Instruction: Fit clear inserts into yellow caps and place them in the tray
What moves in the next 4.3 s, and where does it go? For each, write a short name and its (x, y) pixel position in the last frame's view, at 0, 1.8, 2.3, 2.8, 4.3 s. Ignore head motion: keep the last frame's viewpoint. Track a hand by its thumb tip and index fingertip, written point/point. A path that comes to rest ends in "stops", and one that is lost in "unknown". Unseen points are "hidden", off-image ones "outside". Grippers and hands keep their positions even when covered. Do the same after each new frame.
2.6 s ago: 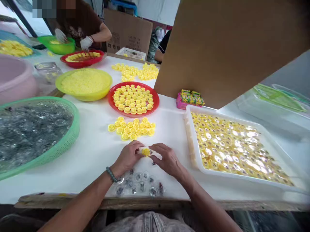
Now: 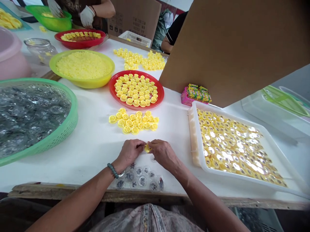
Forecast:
yellow plastic cap: (147, 148) (246, 168) (241, 167) hidden hidden
right hand: (151, 149)/(149, 149) (244, 171)/(246, 170) (241, 172)/(245, 174) (232, 161)/(225, 159) (149, 152)/(148, 144)

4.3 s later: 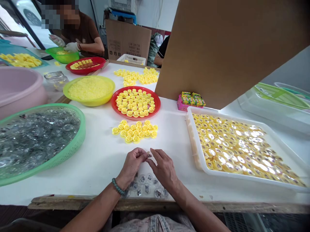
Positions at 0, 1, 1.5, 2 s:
yellow plastic cap: (128, 139) (132, 146) (149, 159) (148, 158)
clear printed insert: (150, 155) (154, 155) (158, 159) (152, 159)
left hand: (149, 153)/(147, 156) (133, 147)/(132, 143) (146, 156)/(145, 156) (144, 156)/(151, 154)
right hand: (150, 159)/(149, 151) (151, 159)/(151, 150) (156, 163)/(156, 156) (152, 162)/(151, 160)

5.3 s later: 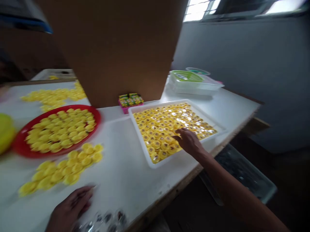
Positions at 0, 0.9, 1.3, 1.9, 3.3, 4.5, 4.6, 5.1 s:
yellow plastic cap: (70, 179) (70, 179) (70, 179) (70, 179) (70, 179) (75, 187) (73, 186) (89, 190)
clear printed insert: hidden (95, 214) (89, 209) (78, 202) (63, 223) (88, 204) (86, 202) (85, 198)
left hand: (90, 190)/(90, 188) (71, 211)/(75, 207) (72, 211)/(79, 208) (69, 208)/(77, 198) (61, 227)/(77, 193) (70, 195)/(70, 184) (70, 194)/(66, 179) (82, 198)/(84, 188)
right hand: (173, 136)/(174, 135) (102, 206)/(98, 215) (99, 213)/(97, 218) (82, 197)/(81, 199) (69, 231)/(55, 222) (88, 211)/(85, 201) (86, 211)/(82, 200) (84, 206)/(81, 195)

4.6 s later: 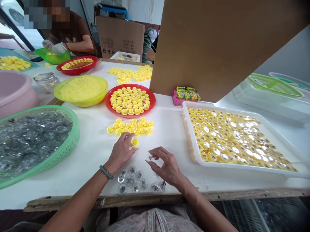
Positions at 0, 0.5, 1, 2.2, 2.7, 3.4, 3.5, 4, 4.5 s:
yellow plastic cap: (135, 142) (142, 151) (140, 150) (141, 149) (140, 150) stops
clear printed insert: (151, 157) (152, 155) (144, 149) (142, 149) (141, 150) stops
left hand: (136, 147)/(136, 136) (142, 153)/(144, 148) (139, 151)/(140, 150) stops
right hand: (150, 163)/(149, 154) (151, 159)/(150, 151) (144, 152)/(142, 149) (144, 152)/(139, 145) (143, 153)/(140, 148) (143, 154)/(141, 148) (143, 154)/(140, 149) (143, 155)/(144, 154) (144, 155)/(140, 149)

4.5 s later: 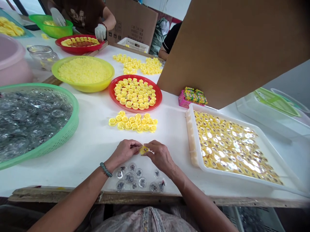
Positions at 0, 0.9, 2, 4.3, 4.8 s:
yellow plastic cap: (143, 150) (145, 151) (166, 160) (246, 166) (243, 168)
clear printed insert: (145, 150) (146, 151) (166, 160) hidden hidden
right hand: (146, 153)/(142, 146) (146, 154)/(143, 151) (164, 165)/(165, 159) (245, 170)/(241, 167) (245, 169)/(239, 165)

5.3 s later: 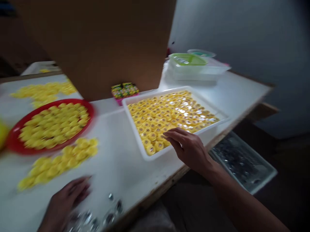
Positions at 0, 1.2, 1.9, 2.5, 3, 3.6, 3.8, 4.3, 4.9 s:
clear printed insert: hidden (99, 198) (101, 179) (95, 184) (82, 190) (79, 194) (78, 195) (78, 194) (93, 181)
right hand: (166, 140)/(160, 138) (99, 200)/(101, 200) (101, 184)/(98, 185) (95, 186)/(97, 186) (88, 191)/(86, 179) (82, 193)/(81, 181) (84, 193)/(80, 178) (82, 193)/(81, 177) (90, 187)/(91, 181)

